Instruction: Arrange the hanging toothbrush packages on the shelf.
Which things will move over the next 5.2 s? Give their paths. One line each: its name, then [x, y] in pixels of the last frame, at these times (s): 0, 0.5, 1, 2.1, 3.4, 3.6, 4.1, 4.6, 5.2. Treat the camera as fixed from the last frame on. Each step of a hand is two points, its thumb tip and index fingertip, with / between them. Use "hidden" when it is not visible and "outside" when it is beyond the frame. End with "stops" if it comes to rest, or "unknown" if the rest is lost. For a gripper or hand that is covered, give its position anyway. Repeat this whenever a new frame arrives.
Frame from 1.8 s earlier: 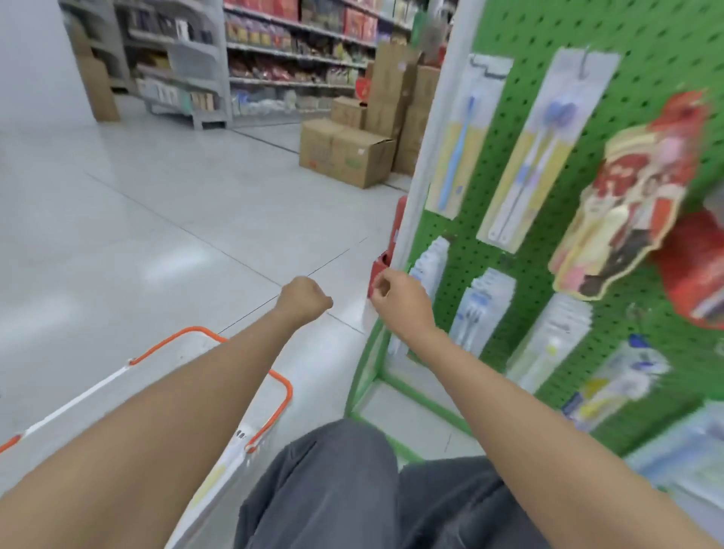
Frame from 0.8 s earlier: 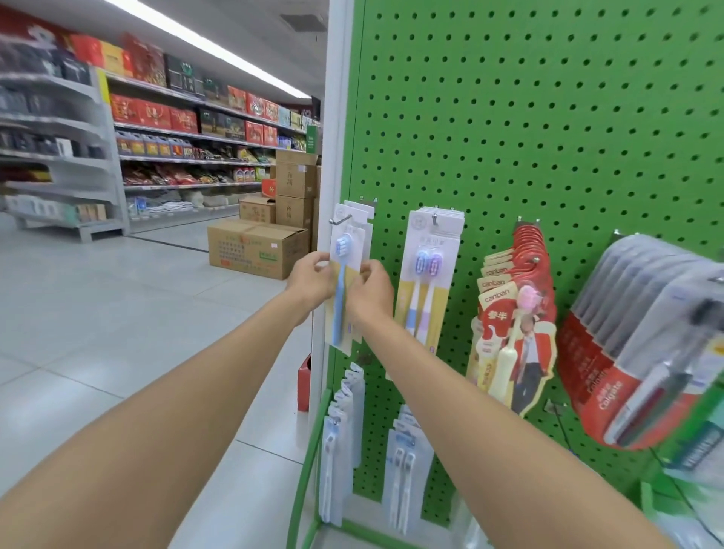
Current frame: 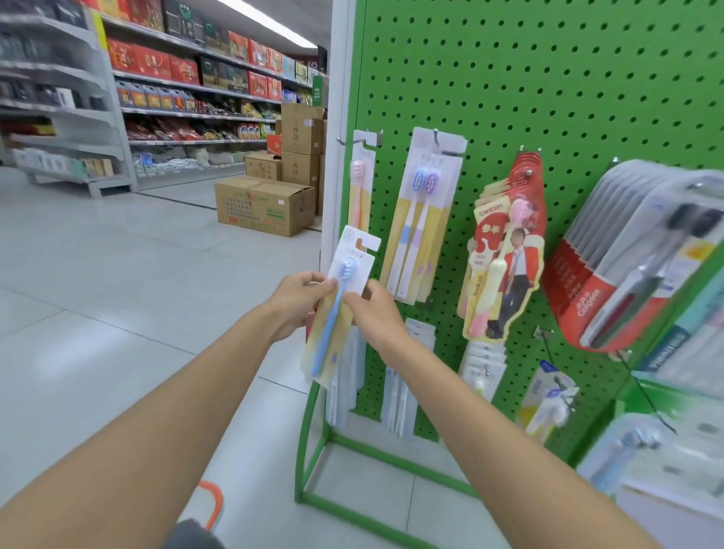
blue single toothbrush package: [337, 308] [354, 375] [371, 357] [339, 347] [338, 359] [334, 356] [369, 360] [321, 269] [332, 216]
left hand: [336, 282]/[336, 288] [348, 354]/[353, 353] [352, 337]/[350, 330] [334, 325]/[346, 313] [346, 332]/[357, 321] [357, 345]/[358, 305] [351, 321]/[357, 316] [296, 205]/[309, 194] [317, 154]/[330, 149]
right hand: [345, 292]/[342, 286] [392, 312]/[380, 313] [385, 357]/[364, 377] [329, 434]/[356, 360] [361, 303]/[365, 298] [354, 300]/[374, 298] [399, 302]/[377, 304] [364, 219]/[361, 195] [364, 204]/[356, 185]

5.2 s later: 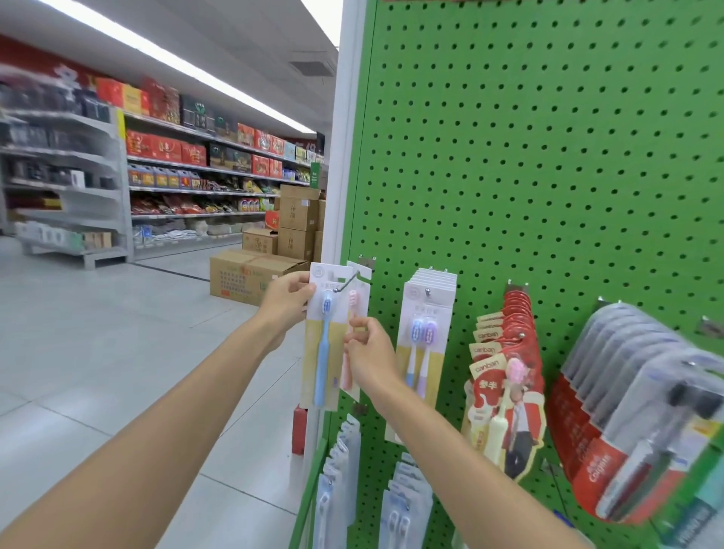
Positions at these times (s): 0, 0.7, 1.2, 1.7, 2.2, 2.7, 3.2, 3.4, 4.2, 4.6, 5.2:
blue single toothbrush package: [325, 337] [346, 342] [333, 341] [340, 347] stops
pink single toothbrush package: [352, 323] [352, 323] [357, 328] [311, 343] [283, 419] [296, 536] outside outside [328, 509] [326, 526] [321, 513]
left hand: [311, 287]/[324, 283] [322, 260]/[324, 251] [349, 270]/[351, 269] [297, 285]/[301, 284] [277, 344]/[282, 343] [288, 457]/[303, 460] [321, 526]/[320, 506] [330, 531]/[329, 511] [315, 490]/[319, 476] [309, 480]/[329, 476] [308, 488]/[331, 482]
right hand: [357, 342]/[349, 320] [366, 330]/[368, 310] [361, 309]/[354, 314] [364, 308]/[357, 314] [305, 362]/[332, 344] [319, 453]/[304, 473] [349, 503]/[342, 502] [356, 509]/[347, 524] outside outside/[328, 534] outside

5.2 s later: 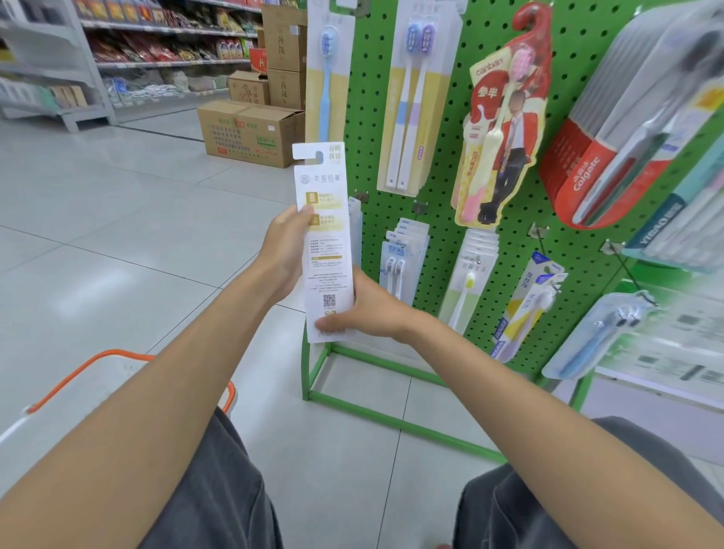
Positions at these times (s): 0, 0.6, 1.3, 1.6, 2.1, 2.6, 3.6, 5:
pink single toothbrush package: [325, 243] [336, 276] [345, 264] [365, 275] [345, 269] [278, 139] [320, 82] [358, 84]
left hand: [310, 213]/[331, 210] [333, 223]/[357, 238] [350, 224]/[352, 230] [351, 236]/[348, 237] [321, 213]/[334, 215] [238, 58]/[256, 60] [312, 26]/[318, 19] outside
right hand: [314, 325]/[328, 274] [378, 204]/[366, 211] [340, 201]/[365, 193] [371, 210]/[354, 218] [362, 212]/[343, 209] [349, 47]/[335, 28] outside outside

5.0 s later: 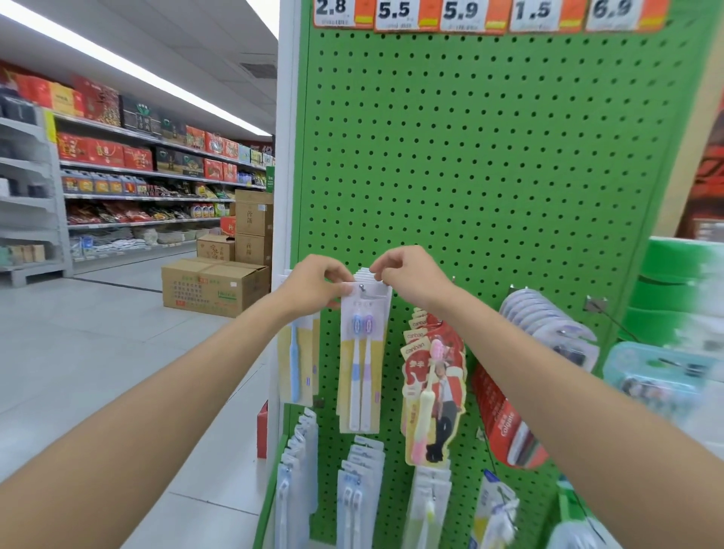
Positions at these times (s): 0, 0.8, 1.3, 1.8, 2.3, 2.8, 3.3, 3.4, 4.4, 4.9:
twin toothbrush package: [362, 357] [315, 376] [298, 479] [308, 527] [300, 498] [289, 486] [292, 515] [295, 519] [316, 537] [335, 487]
left hand: [351, 288]/[352, 288] [312, 295]/[317, 289] [297, 431]/[297, 424] [298, 492]/[299, 486] [278, 473]/[277, 467] [299, 476]/[258, 431] [276, 477]/[295, 451] [278, 472]/[303, 456] [326, 497]/[351, 502] [344, 448]/[336, 430]
right hand: [388, 272]/[372, 274] [373, 287]/[361, 258] [335, 405]/[321, 411] [319, 466]/[309, 465] outside outside/[293, 509] outside/[315, 490] outside/[317, 484] [348, 447]/[333, 444] [355, 416]/[344, 432]

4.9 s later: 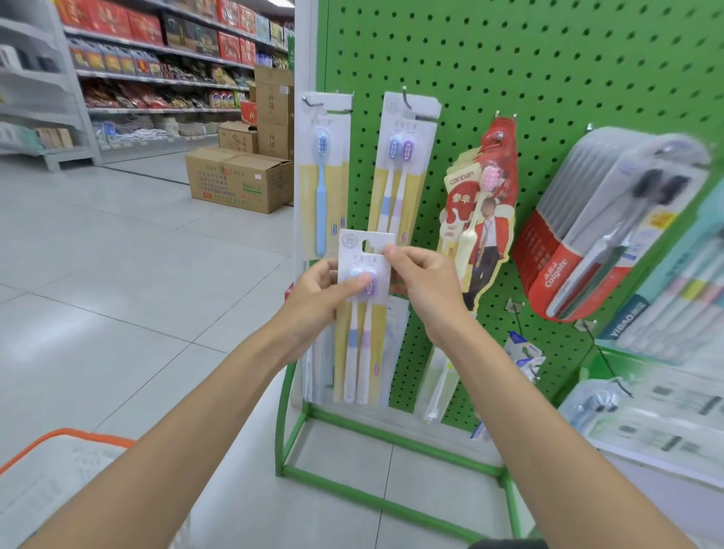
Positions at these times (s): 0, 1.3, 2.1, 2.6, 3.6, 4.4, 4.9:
twin toothbrush package: [361, 319] [389, 198] [391, 195] [391, 203] [395, 187] stops
twin toothbrush package: hidden hidden [381, 103] [345, 198] [343, 329] [315, 297] [320, 292]
left hand: [372, 278]/[363, 268] [376, 116]/[393, 118] [384, 103]/[390, 106] [341, 122]/[344, 129] [336, 264]/[340, 259] [291, 260]/[294, 252] [316, 249]/[319, 248]
right hand: [386, 248]/[373, 264] [435, 98]/[421, 93] [424, 99]/[417, 108] [424, 102]/[418, 107] [367, 250]/[359, 263] [316, 391]/[318, 383] [340, 373]/[340, 315]

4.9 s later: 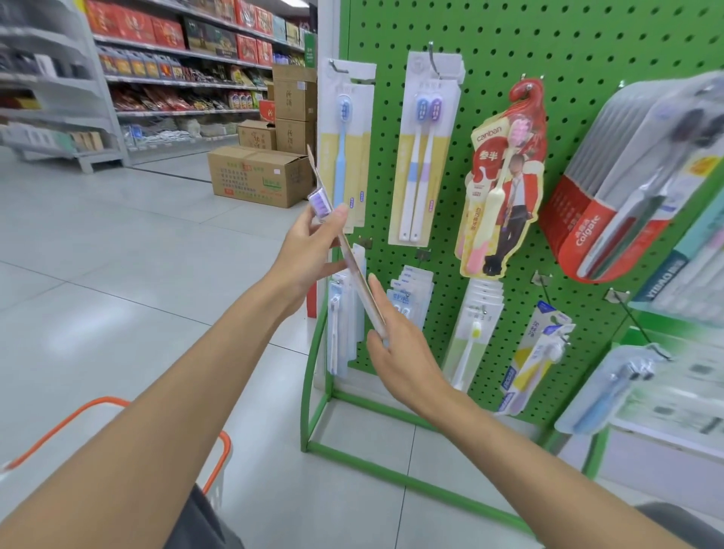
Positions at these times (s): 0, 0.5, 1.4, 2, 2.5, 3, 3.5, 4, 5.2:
twin toothbrush package: [348, 251] [356, 287] [406, 319] [381, 268] [369, 170] [371, 146] [383, 147] [388, 151] hidden
left hand: [345, 207]/[347, 209] [343, 246]/[364, 247] [400, 263]/[435, 293] [399, 223]/[400, 244] [370, 112]/[369, 113] [381, 95]/[375, 98] [393, 98]/[393, 93] [408, 102]/[418, 89] [412, 67]/[415, 62]
right hand: [368, 331]/[367, 275] [363, 332]/[369, 314] [432, 236]/[420, 242] [419, 187]/[394, 193] [489, 62]/[473, 38] [453, 63]/[438, 66] [457, 53]/[438, 68] [454, 55]/[443, 38] [453, 62]/[448, 68]

